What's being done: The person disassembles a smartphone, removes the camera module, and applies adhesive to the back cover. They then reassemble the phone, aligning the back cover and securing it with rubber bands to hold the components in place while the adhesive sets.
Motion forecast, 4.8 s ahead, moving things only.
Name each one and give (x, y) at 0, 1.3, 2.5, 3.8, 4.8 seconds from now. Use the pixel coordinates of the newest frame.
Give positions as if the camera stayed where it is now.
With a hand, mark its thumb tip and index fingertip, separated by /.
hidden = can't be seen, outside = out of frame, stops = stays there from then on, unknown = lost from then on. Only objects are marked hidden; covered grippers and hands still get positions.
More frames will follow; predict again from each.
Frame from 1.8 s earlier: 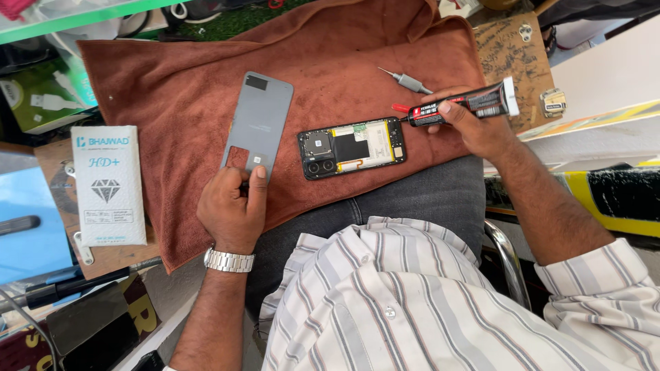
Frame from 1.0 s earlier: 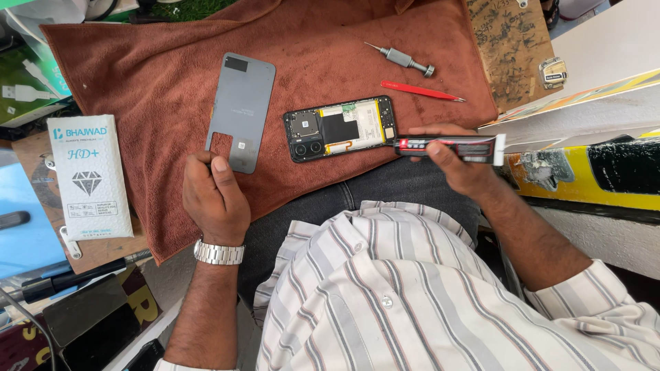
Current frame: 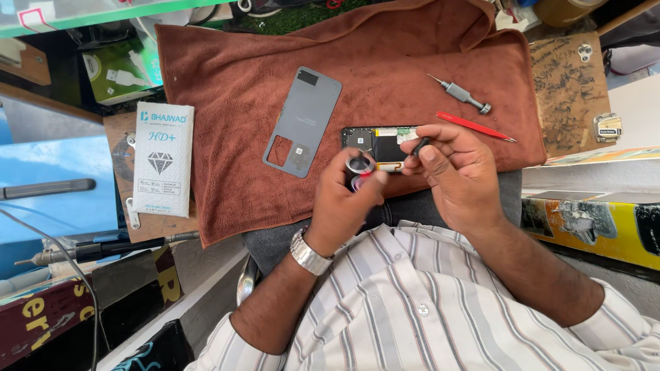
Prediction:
black and red adhesive tube: (361, 173) (377, 203) outside (288, 20) (288, 20)
black tube cap: (421, 147) (384, 193) hidden (336, 26) (336, 26)
phone back cover: (302, 122) (302, 122) (451, 69) (393, 151) (403, 152)
black smartphone: (388, 147) (388, 147) (388, 147) (393, 150) (403, 152)
left hand: (385, 173)/(375, 170) (389, 207)/(372, 188) (315, 19)/outside (359, 180)/(352, 132) (374, 177)/(377, 125)
right hand: (425, 152)/(420, 135) (392, 188)/(398, 185) (445, 124)/(439, 89) (406, 188)/(392, 149) (412, 172)/(415, 120)

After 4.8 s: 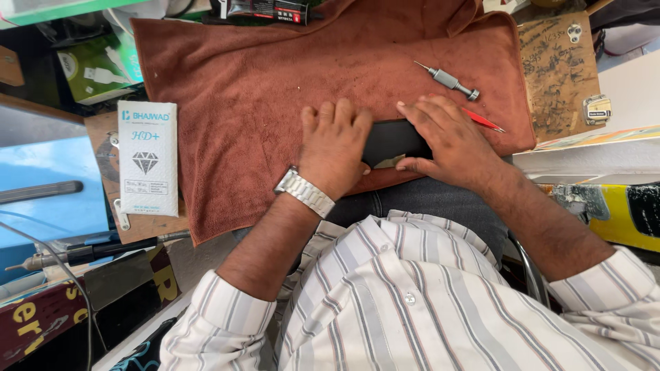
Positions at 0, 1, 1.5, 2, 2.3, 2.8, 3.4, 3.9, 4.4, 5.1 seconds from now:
phone back cover: (390, 142) (359, 139) (340, 147) (333, 145) (339, 145) (378, 139) (347, 146) stops
black smartphone: (390, 142) (359, 139) (340, 147) (333, 145) (339, 145) (378, 139) (347, 146) stops
red rubber band: hidden hidden hidden hidden outside (387, 117) (304, 100) (271, 111) (275, 114) (321, 131)
left hand: (362, 169)/(364, 115) (346, 118)/(328, 130) (259, 132)/(220, 111) (248, 182)/(229, 163) (290, 152)/(273, 128) (378, 119)/(376, 115) (302, 105)/(299, 105) (270, 113)/(265, 113) (272, 112)/(266, 108) (317, 127)/(314, 126)
right hand: (400, 163)/(402, 108) (383, 97)/(389, 107) (369, 96)/(385, 96) outside outside (394, 122)/(390, 107) (398, 68)/(398, 74) outside outside (329, 129)/(326, 123)

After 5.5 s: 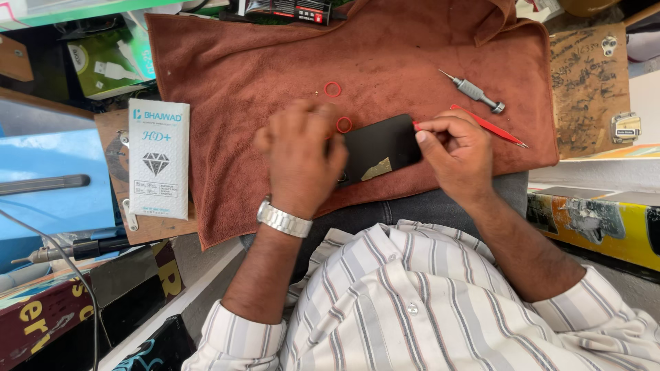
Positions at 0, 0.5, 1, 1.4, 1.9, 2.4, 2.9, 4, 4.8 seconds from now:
phone back cover: (373, 150) (399, 149) (400, 166) (388, 161) (373, 150) (390, 205) (308, 154) (367, 171) (384, 168)
black smartphone: (373, 150) (399, 149) (400, 166) (388, 161) (373, 150) (390, 205) (308, 154) (367, 171) (384, 168)
red rubber band: (417, 127) (427, 139) (430, 124) (415, 132) (389, 123) (393, 203) (290, 110) (367, 131) (397, 158)
red rubber band: (343, 125) (343, 125) (343, 125) (343, 125) (343, 125) (343, 125) (342, 130) (407, 118) (375, 166)
left hand: (339, 142)/(329, 112) (407, 166)/(391, 134) (408, 143)/(401, 134) (385, 127)/(386, 120) (348, 122)/(351, 105) (384, 203)/(386, 186) (301, 135)/(307, 125) (374, 162)/(375, 146) (378, 185)/(379, 164)
right hand: (421, 135)/(420, 129) (426, 149)/(426, 141) (432, 134)/(428, 127) (456, 147)/(450, 154) (557, 106)/(455, 76) (393, 149)/(364, 166) (346, 129)/(349, 121) (386, 150)/(403, 79) (383, 185)/(370, 156)

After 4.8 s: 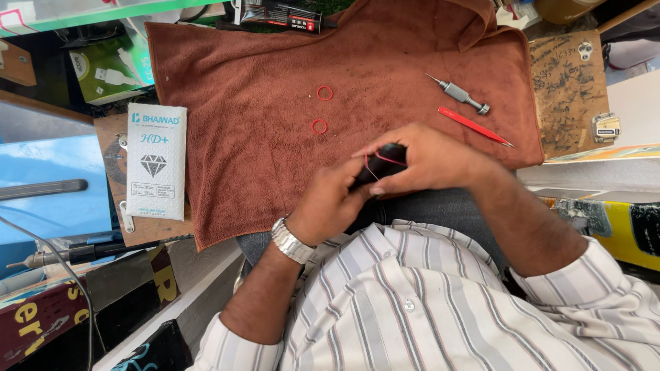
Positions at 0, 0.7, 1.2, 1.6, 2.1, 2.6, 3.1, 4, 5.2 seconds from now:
phone back cover: (377, 169) (373, 156) (323, 163) (292, 133) (324, 155) (372, 159) (389, 158) (352, 154) (314, 179)
black smartphone: (377, 169) (373, 156) (323, 163) (292, 133) (324, 155) (372, 159) (389, 158) (352, 154) (314, 179)
red rubber band: (390, 159) (386, 148) (321, 122) (241, 122) (289, 109) (357, 214) (358, 212) (361, 208) (309, 224)
red rubber band: (369, 168) (391, 100) (321, 149) (262, 125) (300, 131) (363, 192) (363, 189) (363, 185) (310, 207)
red rubber band: (325, 93) (325, 93) (325, 93) (352, 91) (388, 147) (397, 143) (408, 137) (373, 134) (317, 170)
red rubber band: (320, 127) (320, 127) (320, 127) (320, 127) (320, 127) (320, 127) (320, 127) (320, 127) (330, 100)
left hand: (373, 185)/(373, 165) (360, 175)/(360, 164) (319, 161)/(315, 136) (249, 133)/(264, 123) (283, 127)/(318, 120) (295, 139)/(370, 143) (367, 169)/(393, 170) (344, 164)/(373, 140) (285, 150)/(334, 144)
right hand: (376, 185)/(364, 157) (416, 118)/(398, 57) (339, 107)/(340, 107) (352, 101)/(353, 99) (402, 134)/(385, 152) (396, 134)/(381, 113) (397, 201)/(380, 107) (486, 94)/(441, 80) (332, 116)/(326, 107)

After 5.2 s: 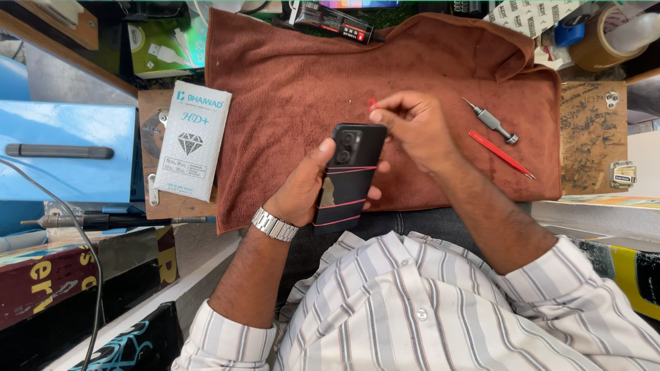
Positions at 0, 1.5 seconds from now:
phone back cover: (349, 177) (412, 193)
black smartphone: (349, 177) (412, 193)
left hand: (327, 145)/(373, 147) (401, 189)/(399, 211)
right hand: (373, 119)/(369, 110) (438, 216)/(411, 194)

